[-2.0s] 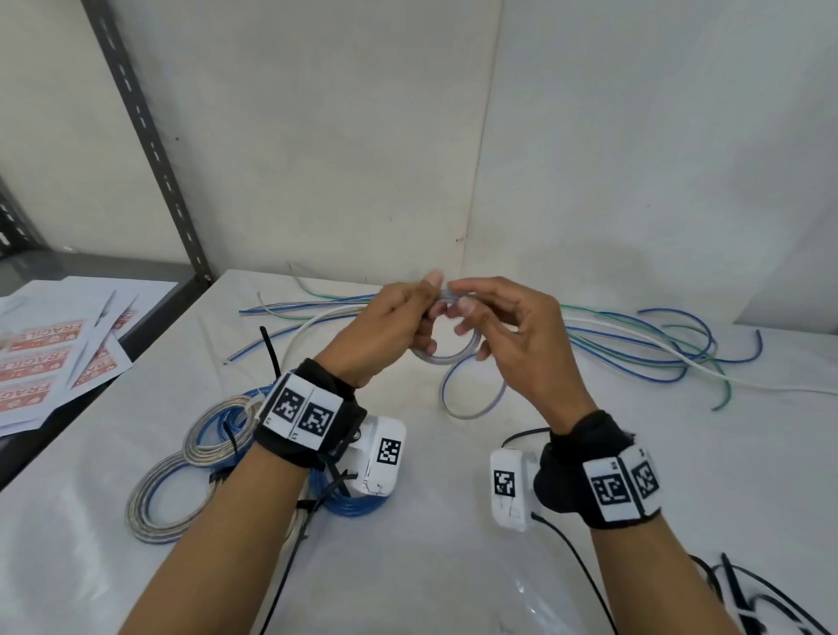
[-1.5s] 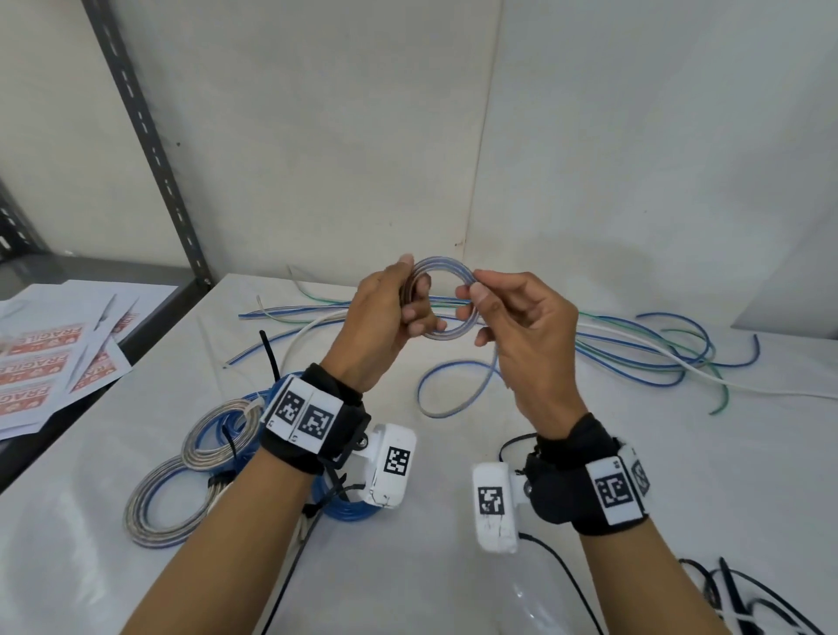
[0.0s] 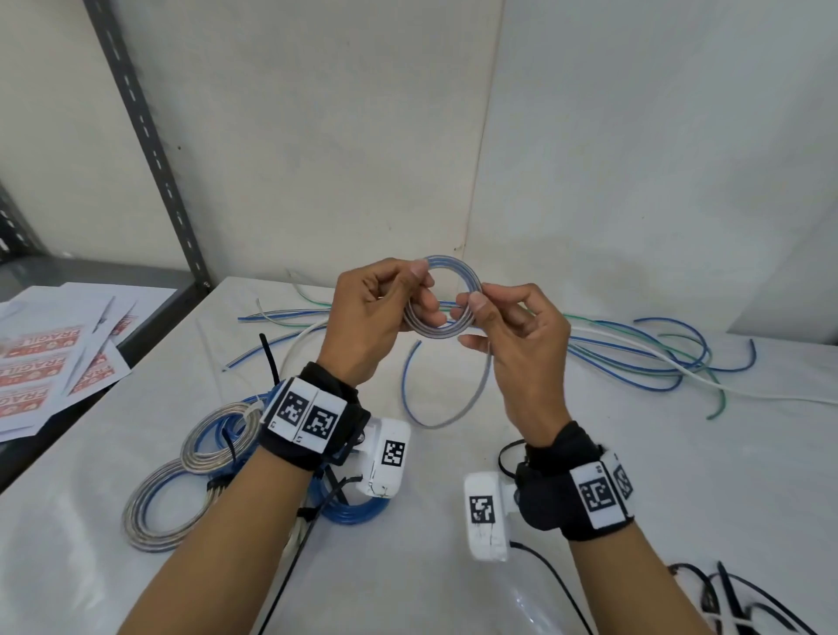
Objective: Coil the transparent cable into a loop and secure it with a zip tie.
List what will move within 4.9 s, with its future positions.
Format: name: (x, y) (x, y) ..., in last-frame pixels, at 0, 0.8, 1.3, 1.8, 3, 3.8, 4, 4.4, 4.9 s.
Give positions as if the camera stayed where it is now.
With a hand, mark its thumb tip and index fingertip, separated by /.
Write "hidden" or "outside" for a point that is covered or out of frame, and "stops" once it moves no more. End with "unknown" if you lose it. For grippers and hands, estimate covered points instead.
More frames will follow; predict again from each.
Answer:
transparent cable with blue core: (443, 299) (452, 298) (452, 344) (429, 300) (431, 301) (410, 286) (427, 291) (437, 323) (428, 331)
left hand: (416, 264)/(427, 287) (430, 287)/(438, 295) (446, 277)/(440, 337) (394, 243)/(394, 289) (395, 252)/(413, 294) (364, 233)/(376, 279) (379, 242)/(394, 287) (421, 260)/(416, 307) (430, 268)/(408, 315)
right hand: (475, 298)/(483, 297) (497, 292)/(493, 282) (475, 313)/(462, 302) (471, 303)/(470, 293) (467, 299)/(469, 279) (449, 313)/(452, 300) (450, 311)/(468, 311) (468, 313)/(479, 308) (506, 287)/(507, 283)

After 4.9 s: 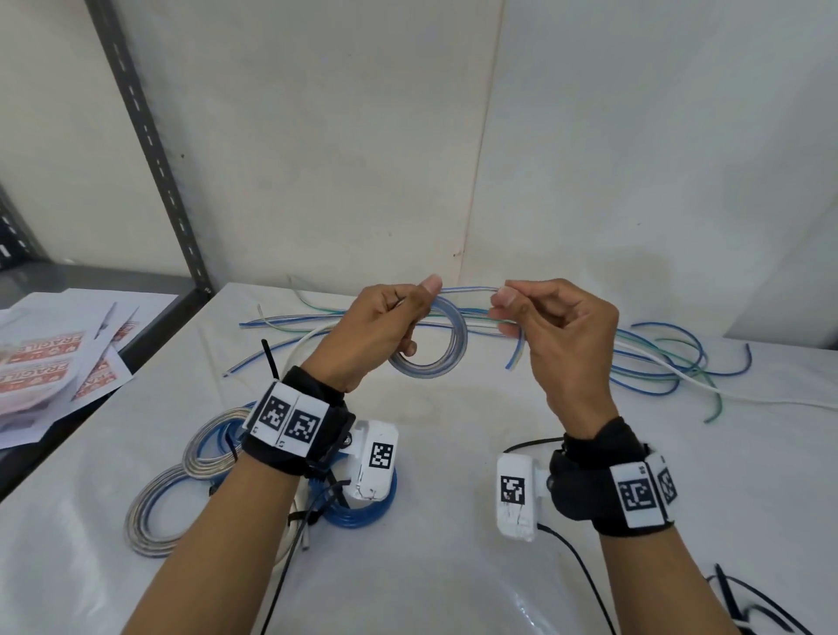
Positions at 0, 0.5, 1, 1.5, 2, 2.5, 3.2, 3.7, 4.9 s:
transparent cable with blue core: (429, 336) (432, 307) (451, 320) (440, 353) (428, 359) (438, 334) (435, 320) (435, 313) (431, 365)
left hand: (431, 275)/(410, 321) (406, 254)/(413, 296) (425, 303)/(432, 305) (435, 333)/(442, 316) (430, 345)/(428, 337) (427, 315)/(430, 305) (423, 300)/(428, 291) (418, 292)/(421, 285) (432, 360)/(426, 354)
right hand: (506, 293)/(507, 289) (454, 317)/(469, 299) (477, 318)/(489, 297) (464, 345)/(470, 326) (449, 343)/(448, 327) (476, 318)/(483, 312) (458, 321)/(474, 306) (486, 308)/(484, 309) (457, 349)/(452, 341)

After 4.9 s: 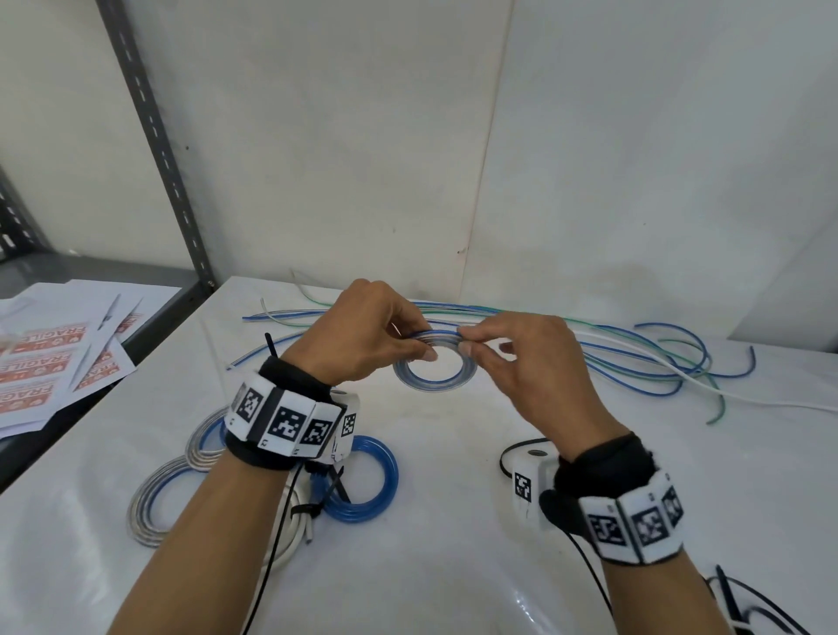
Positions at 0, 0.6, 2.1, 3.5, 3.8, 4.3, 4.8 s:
transparent cable with blue core: (435, 361) (431, 366) (468, 384) (432, 347) stops
black zip tie: (513, 446) (513, 446) (513, 446) (466, 319) (446, 325) (448, 331) (454, 335)
left hand: (436, 356)/(430, 350) (432, 358)/(428, 351) (478, 336)/(458, 356) (428, 290)/(431, 333) (432, 294)/(434, 312) (444, 290)/(440, 307) (449, 295)/(443, 314)
right hand: (461, 346)/(456, 337) (445, 350)/(450, 352) (506, 366)/(497, 352) (464, 320)/(460, 333) (462, 327)/(449, 328) (467, 310)/(452, 353) (470, 315)/(455, 359)

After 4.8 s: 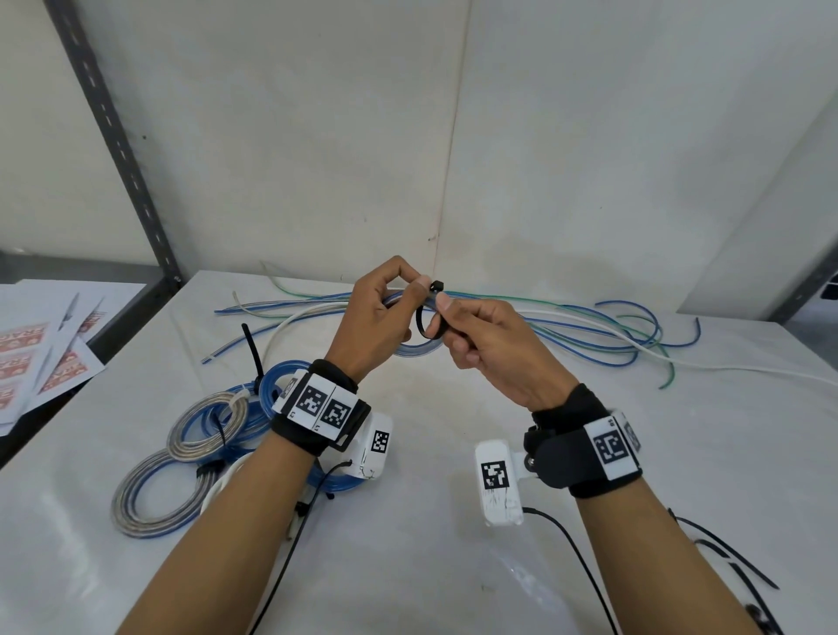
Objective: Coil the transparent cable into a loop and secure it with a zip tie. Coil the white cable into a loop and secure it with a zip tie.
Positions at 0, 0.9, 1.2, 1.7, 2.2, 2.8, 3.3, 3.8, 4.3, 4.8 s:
transparent cable with blue core: (414, 327) (428, 328) (437, 347) (448, 353) (447, 354) (456, 358) (471, 366) (186, 434) (141, 534) (157, 568)
black zip tie: (429, 312) (444, 314) (461, 299) (463, 299) (470, 288) (487, 304) (498, 296) (236, 369) (201, 456) (206, 530)
left hand: (423, 278)/(418, 296) (434, 283)/(427, 304) (448, 303)/(436, 324) (461, 308)/(443, 327) (465, 307)/(440, 331) (473, 325)/(475, 345) (494, 337)/(493, 347) (188, 440)/(220, 405) (181, 469)/(158, 500) (284, 331)/(255, 326)
right hand: (443, 295)/(431, 336) (452, 279)/(447, 283) (475, 248)/(470, 257) (478, 250)/(472, 259) (489, 247)/(475, 259) (505, 258)/(497, 259) (509, 248)/(495, 260) (242, 295)/(245, 313) (207, 387)/(220, 404) (365, 348)/(374, 358)

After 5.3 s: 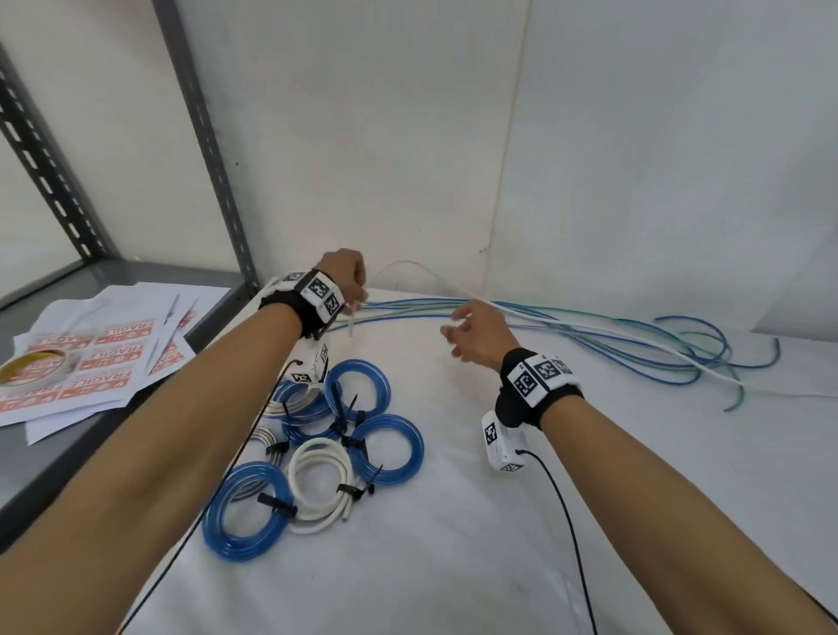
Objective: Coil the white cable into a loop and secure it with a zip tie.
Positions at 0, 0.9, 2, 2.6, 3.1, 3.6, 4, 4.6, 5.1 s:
white cable: (504, 309) (518, 219) (527, 267) (517, 263) (470, 291) (511, 320) (515, 331) (480, 281) (517, 251)
left hand: (358, 299)/(358, 290) (410, 132)/(428, 141) (495, 264)/(514, 291) (483, 252)/(487, 276) (428, 254)/(447, 264) (498, 306)/(487, 333) (509, 304)/(484, 337) (452, 267)/(451, 280) (517, 243)/(517, 269)
right hand: (441, 330)/(450, 326) (547, 284)/(534, 293) (559, 263)/(536, 282) (546, 276)/(543, 296) (498, 335)/(501, 346) (493, 340)/(510, 337) (505, 320)/(517, 327) (562, 304)/(555, 308) (516, 308)/(520, 320)

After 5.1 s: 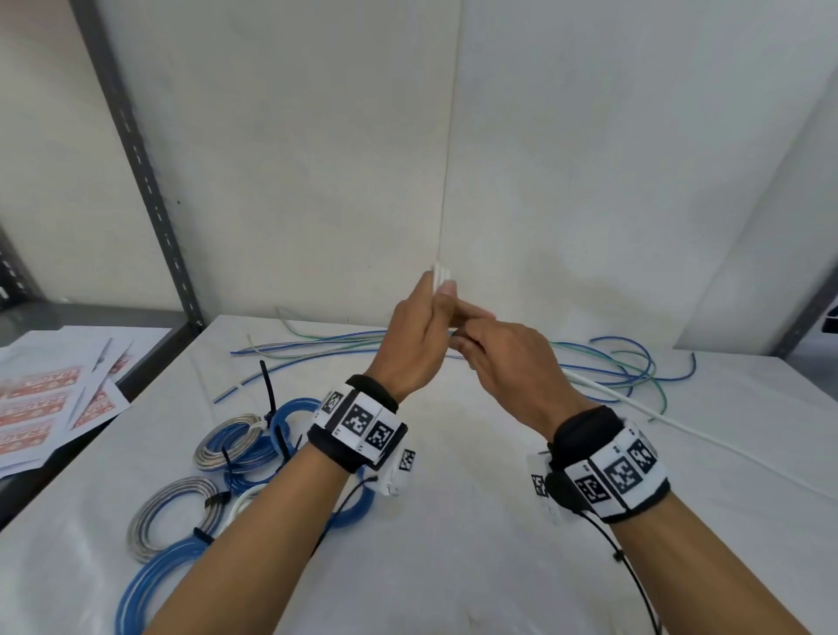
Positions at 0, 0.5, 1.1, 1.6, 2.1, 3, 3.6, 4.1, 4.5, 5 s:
white cable: (443, 291) (455, 321) (365, 296) (429, 343) (408, 346) (371, 309) (421, 340) (424, 335) (329, 281) (430, 337)
left hand: (448, 280)/(451, 304) (428, 310)/(402, 349) (326, 233)/(354, 255) (418, 316)/(417, 349) (403, 304)/(387, 347) (355, 271)/(395, 288) (419, 296)/(419, 340) (409, 272)/(410, 330) (287, 251)/(305, 274) (422, 297)/(421, 344)
right hand: (453, 341)/(459, 351) (497, 315)/(495, 325) (421, 349)/(428, 364) (417, 317)/(434, 328) (410, 307)/(409, 323) (410, 349)/(412, 348) (419, 302)/(419, 321) (424, 285)/(434, 327) (451, 326)/(443, 331) (417, 309)/(451, 309)

